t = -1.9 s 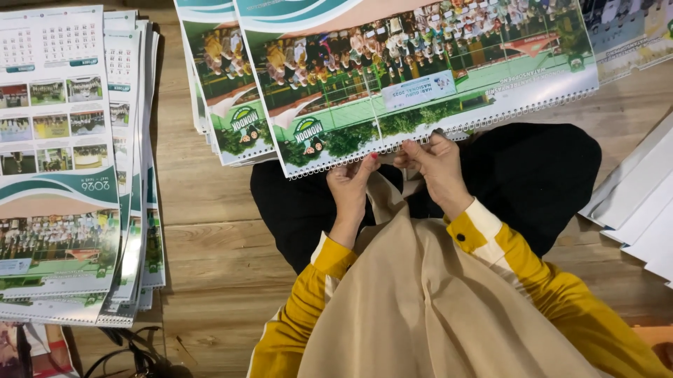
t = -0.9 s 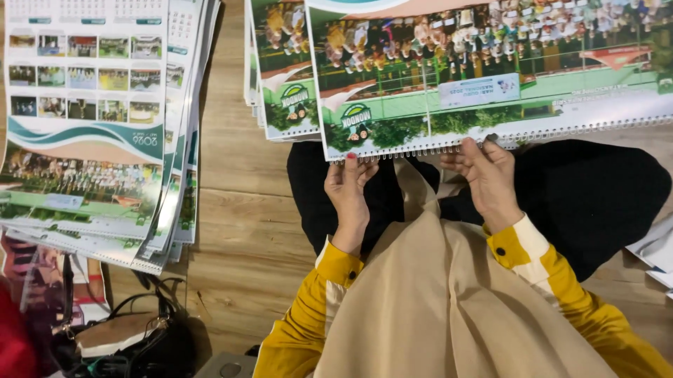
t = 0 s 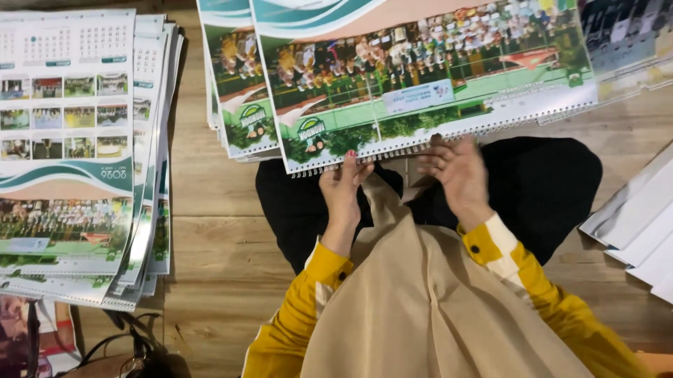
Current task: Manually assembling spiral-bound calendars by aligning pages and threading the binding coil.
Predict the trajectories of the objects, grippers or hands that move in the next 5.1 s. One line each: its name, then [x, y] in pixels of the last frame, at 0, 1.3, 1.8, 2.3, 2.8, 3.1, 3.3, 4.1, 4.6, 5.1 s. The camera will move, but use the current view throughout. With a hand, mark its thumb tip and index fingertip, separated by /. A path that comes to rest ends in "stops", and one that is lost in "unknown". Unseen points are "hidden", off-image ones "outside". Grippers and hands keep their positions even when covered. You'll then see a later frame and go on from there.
spiral-bound 2026 calendar: [419, 42] [295, 68] [155, 216] [139, 230] [142, 233] [146, 210] stops
set of punched 2026 calendar pages: [237, 63] [237, 63] [237, 63] outside outside outside outside outside outside outside
left hand: [353, 155]/[357, 166] [213, 177]/[183, 184] [195, 193]/[170, 190] [213, 183]/[193, 180] [183, 187]/[147, 185] [190, 183]/[151, 183] [393, 107]/[376, 67] [465, 36]/[490, 13] outside [478, 98]/[481, 74]
right hand: [469, 139]/[449, 146] [412, 201]/[415, 200] [521, 88]/[513, 89] [515, 65]/[512, 68] [497, 77]/[517, 75] [520, 57]/[527, 49] [530, 67]/[541, 34] [550, 53]/[553, 34] [562, 69]/[552, 64] [557, 59]/[543, 65]

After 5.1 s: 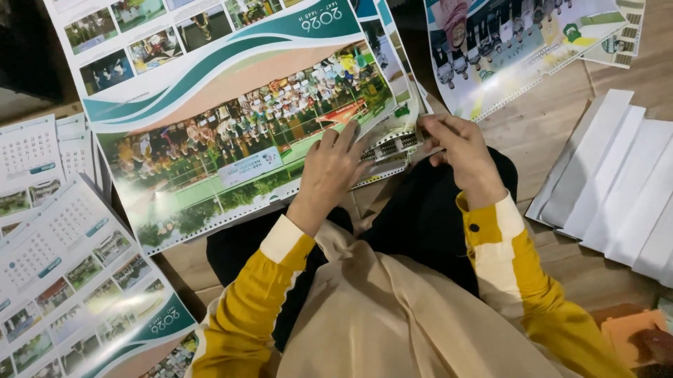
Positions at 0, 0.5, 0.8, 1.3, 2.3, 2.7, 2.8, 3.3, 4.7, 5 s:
set of punched 2026 calendar pages: [226, 68] [196, 75] [222, 69] [225, 72] [215, 72] [208, 70] [208, 69] [189, 69] [187, 65] [265, 143]
left hand: [369, 157]/[363, 135] [264, 99]/[273, 80] [367, 167]/[371, 142] [368, 167]/[366, 143] [352, 135]/[347, 137] [361, 158]/[349, 134] [363, 157]/[351, 130] [187, 76]/[198, 72] [226, 62]/[180, 29] [391, 241]/[425, 227]
right hand: [431, 116]/[423, 119] [437, 134]/[435, 125] [436, 124]/[441, 114] [435, 122]/[440, 105] [408, 121]/[404, 112] [395, 121]/[397, 116] [396, 124]/[398, 119] [418, 131]/[427, 155] [464, 121]/[441, 120] [461, 125]/[433, 139]

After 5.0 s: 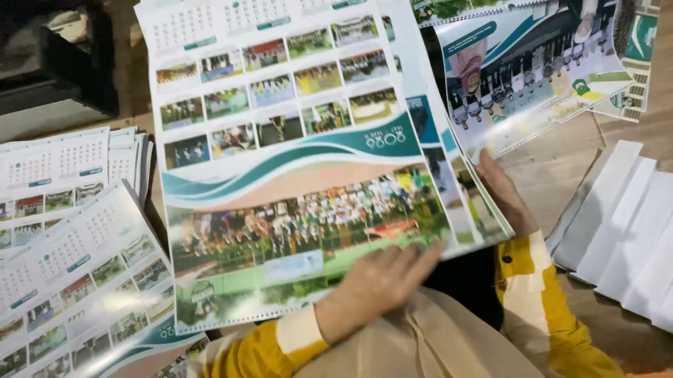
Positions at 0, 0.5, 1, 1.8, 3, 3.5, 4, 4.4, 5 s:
set of punched 2026 calendar pages: [300, 163] [318, 168] [319, 164] [256, 25] hidden hidden [288, 132] stops
white wire binding coil: hidden hidden hidden hidden hidden hidden hidden [599, 261] [468, 253]
left hand: [407, 253]/[439, 240] [215, 262]/[199, 266] [212, 230]/[210, 224] [105, 149]/[57, 141] unknown
right hand: [474, 158]/[449, 170] [448, 160]/[442, 143] [431, 154]/[426, 136] [445, 48]/[455, 40] [519, 174]/[549, 121] outside [584, 259]/[586, 255] [603, 255]/[595, 248] [487, 246]/[470, 239]

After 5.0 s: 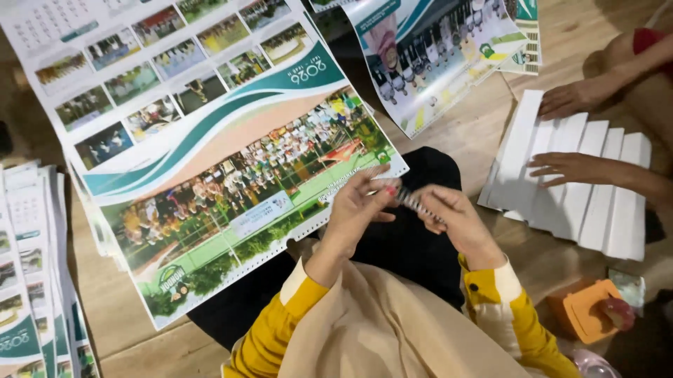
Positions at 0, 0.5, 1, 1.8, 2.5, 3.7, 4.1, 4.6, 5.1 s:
set of punched 2026 calendar pages: [205, 131] [205, 131] [205, 131] [222, 125] [226, 122] [216, 128] [222, 125] [211, 127] [218, 120]
white wire binding coil: [412, 204] [370, 203] [355, 212] [351, 212] [353, 208] [353, 209] [354, 204] [353, 209] [342, 209]
left hand: [392, 192]/[387, 171] [347, 215]/[347, 204] [326, 225]/[335, 228] [324, 236]/[321, 232] [318, 233]/[310, 241] [313, 232]/[309, 245] [312, 225]/[309, 240] [326, 228]/[318, 235] [319, 223]/[311, 229]
right hand: [428, 193]/[414, 191] [398, 192]/[389, 187] [393, 183]/[388, 192] [391, 173]/[390, 185] [391, 175]/[390, 185] [386, 176]/[385, 188] [383, 178]/[385, 186] [367, 195]/[369, 194] [351, 202]/[345, 194]

